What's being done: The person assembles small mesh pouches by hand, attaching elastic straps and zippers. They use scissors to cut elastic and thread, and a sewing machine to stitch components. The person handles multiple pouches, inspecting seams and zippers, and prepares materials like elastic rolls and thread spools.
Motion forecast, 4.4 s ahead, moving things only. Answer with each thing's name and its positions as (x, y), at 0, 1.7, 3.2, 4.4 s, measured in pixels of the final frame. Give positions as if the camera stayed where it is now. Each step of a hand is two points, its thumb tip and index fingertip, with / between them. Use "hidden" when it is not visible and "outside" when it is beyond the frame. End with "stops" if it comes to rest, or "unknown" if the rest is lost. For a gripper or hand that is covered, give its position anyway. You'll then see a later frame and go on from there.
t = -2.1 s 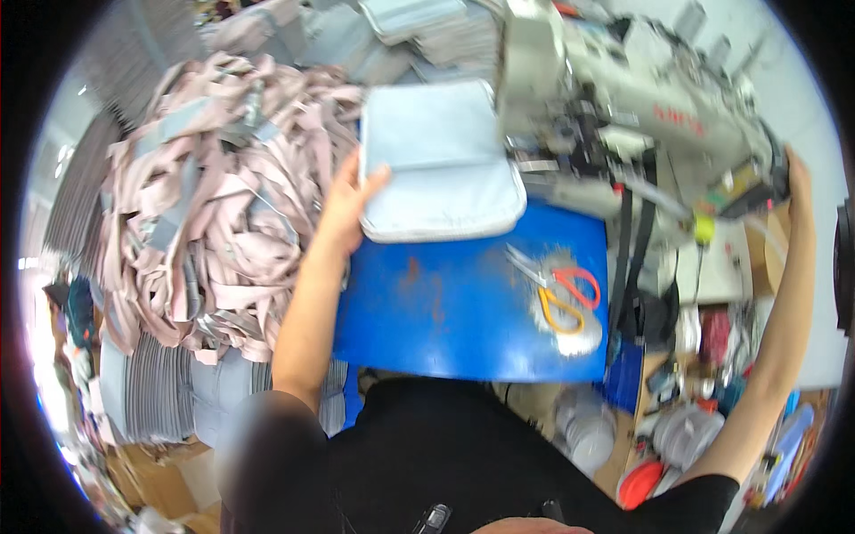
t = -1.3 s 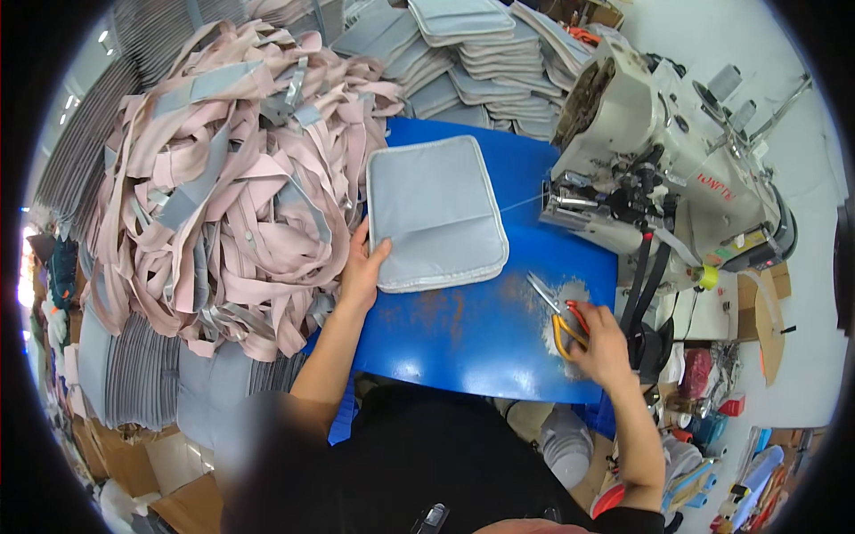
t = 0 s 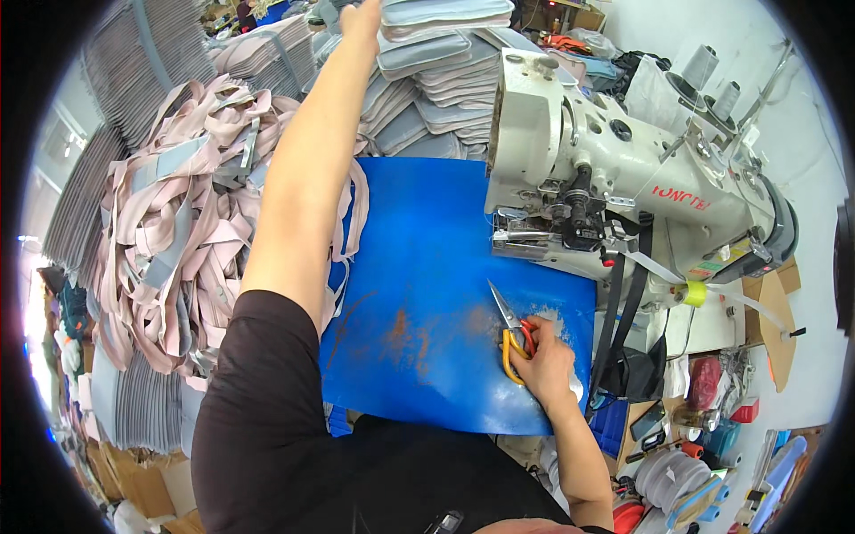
grey mesh pouch with bound edges: (441, 12) (378, 63) (378, 63) hidden
scissors with red and yellow handles: (513, 331) (533, 319) (538, 314) (538, 314)
grey mesh pocket pouch panel: hidden hidden (77, 147) (426, 372)
right hand: (512, 348)/(534, 320) (535, 334)/(545, 309) (455, 349)/(451, 320) (444, 352)/(456, 341)

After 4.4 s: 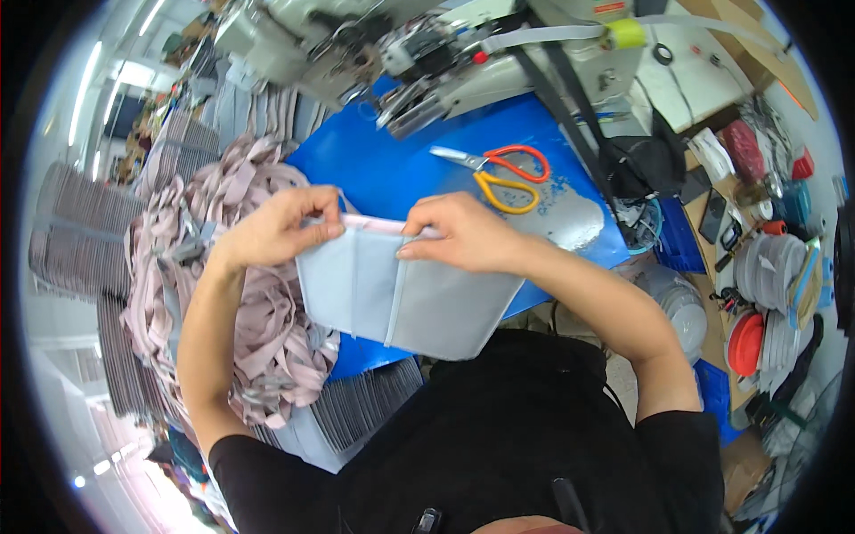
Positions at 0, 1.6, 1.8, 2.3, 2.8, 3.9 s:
pink zipper loop: (375, 224) (372, 231) (379, 228) hidden hidden (432, 208)
grey mesh pocket pouch panel: (401, 287) (384, 292) (384, 288) (374, 236) (382, 210) (357, 171)
left hand: (340, 235)/(328, 229) (329, 243)/(314, 227) (329, 229)/(314, 218) (354, 140)/(348, 133) (362, 112)/(368, 90) (356, 233)/(390, 183)
right hand: (405, 257)/(415, 241) (429, 255)/(431, 251) (427, 249)/(426, 243) (409, 185)/(399, 181) (407, 147)/(401, 144) (423, 163)/(410, 152)

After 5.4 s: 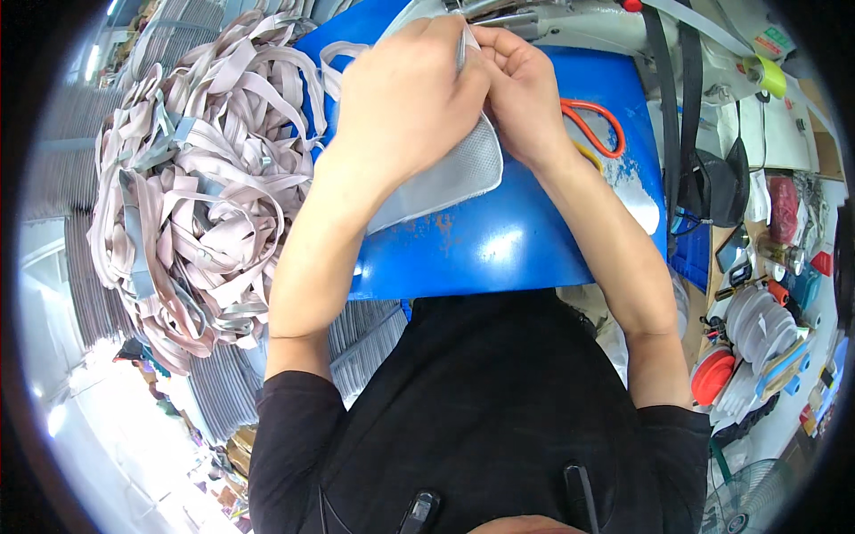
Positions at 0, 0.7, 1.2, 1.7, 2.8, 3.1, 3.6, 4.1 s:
pink zipper loop: (472, 47) (475, 125) (451, 108) hidden (439, 126) (439, 113) (500, 152) (465, 137)
grey mesh pocket pouch panel: (434, 154) (376, 47) (441, 28) (455, 190) (388, 39) (439, 21) (416, 163) (399, 93)
left hand: (468, 66)/(465, 23) (350, 98)/(441, 51) (357, 48)/(396, 20) (477, 64)/(489, 21) (357, 91)/(451, 54) (371, 48)/(412, 22) (476, 75)/(465, 65) (422, 164)/(442, 108)
right hand: (465, 52)/(453, 40) (471, 57)/(459, 39) (469, 43)/(453, 35) (461, 55)/(454, 40) (475, 59)/(464, 38) (473, 43)/(464, 30) (476, 56)/(467, 38) (470, 167)/(464, 143)

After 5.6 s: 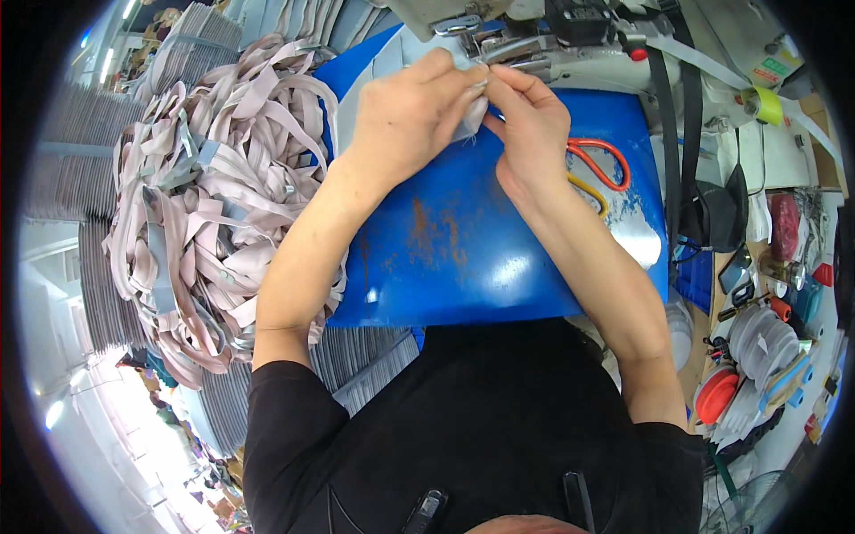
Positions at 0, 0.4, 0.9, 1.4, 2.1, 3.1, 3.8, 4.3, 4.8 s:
pink zipper loop: (473, 117) (448, 122) (461, 120) (445, 259) hidden hidden hidden (430, 170) (432, 133)
grey mesh pocket pouch panel: (387, 73) (416, 77) (379, 178) (401, 191) (452, 184) (428, 154) (418, 160) (396, 100) (397, 68)
left hand: (470, 96)/(487, 67) (419, 113)/(456, 73) (429, 98)/(460, 75) (446, 100)/(465, 64) (457, 121)/(464, 76) (357, 168)/(338, 136) (340, 164)/(321, 128) (326, 93)/(307, 66) (329, 84)/(327, 69)
right hand: (488, 75)/(490, 70) (465, 81)/(487, 70) (477, 99)/(475, 90) (477, 83)/(474, 79) (488, 130)/(489, 110) (576, 63)/(543, 71) (504, 151)/(488, 126) (499, 101)/(486, 84) unknown

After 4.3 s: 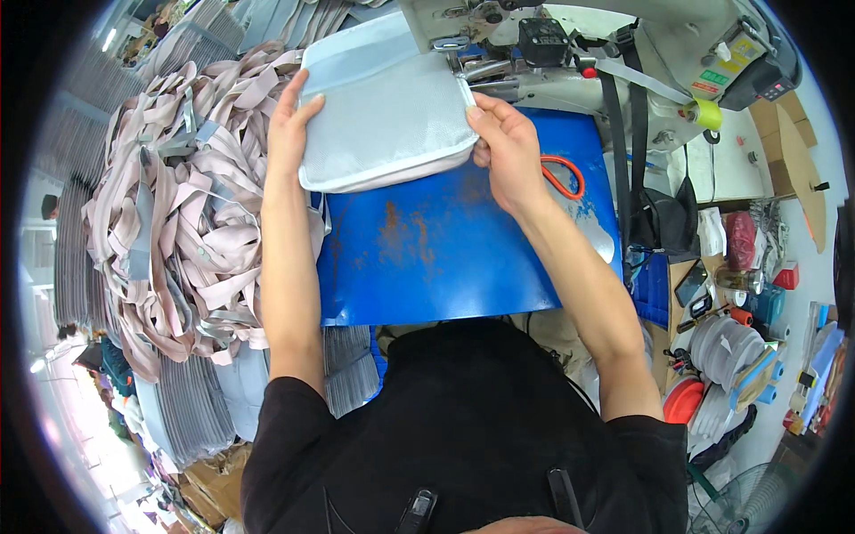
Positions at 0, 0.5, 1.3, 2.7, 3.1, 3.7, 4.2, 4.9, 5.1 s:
pink zipper loop: (407, 174) (410, 145) hidden hidden hidden hidden hidden hidden hidden
grey mesh pocket pouch panel: (385, 109) (386, 85) (378, 163) stops
small metal thread bobbin: hidden hidden hidden hidden hidden hidden hidden (631, 196) (634, 241)
left hand: (323, 98)/(308, 72) (329, 89)/(325, 78) (341, 191)/(322, 172) (493, 94)/(456, 56) (482, 78)/(461, 63) (496, 189)/(451, 117) (556, 168)/(546, 99) (615, 193)/(655, 172) (628, 248)/(653, 223)

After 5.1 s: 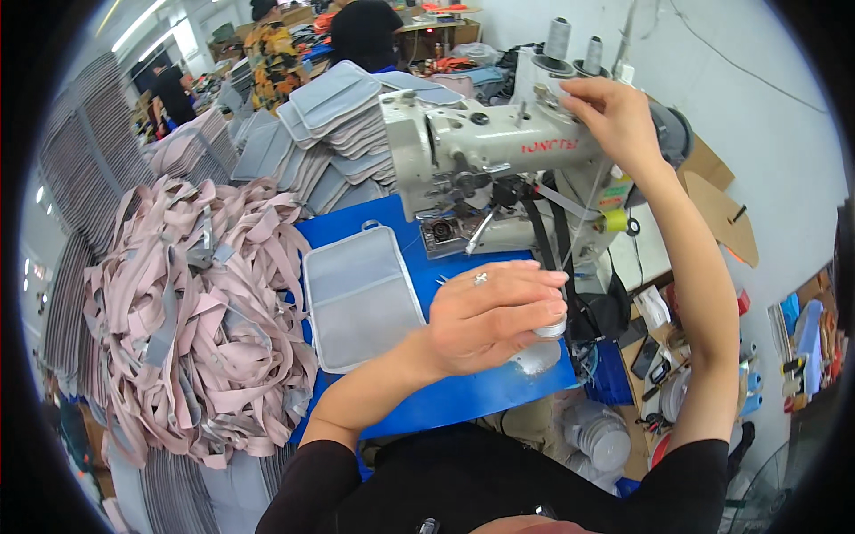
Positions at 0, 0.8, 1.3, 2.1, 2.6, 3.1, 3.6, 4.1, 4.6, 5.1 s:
small metal thread bobbin: (550, 322) (541, 450) (487, 366) (522, 359) (529, 365) (517, 351) (510, 359) (505, 359) (514, 358) (499, 354)
left hand: (550, 327)/(557, 309) (540, 442)/(551, 426) (500, 378)/(501, 363) (519, 368)/(522, 354) (529, 372)/(531, 361) (524, 362)/(520, 350) (512, 371)/(510, 355) (506, 368)/(505, 356) (515, 367)/(513, 355) (501, 360)/(500, 349)
right hand: (567, 100)/(567, 87) (663, 100)/(651, 107) (569, 92)/(572, 91) (575, 83)/(586, 84) (583, 89)/(584, 88) (567, 77)/(582, 81) (581, 81)/(592, 84) (577, 92)/(577, 91) (578, 93)/(583, 94) (563, 96)/(542, 91)

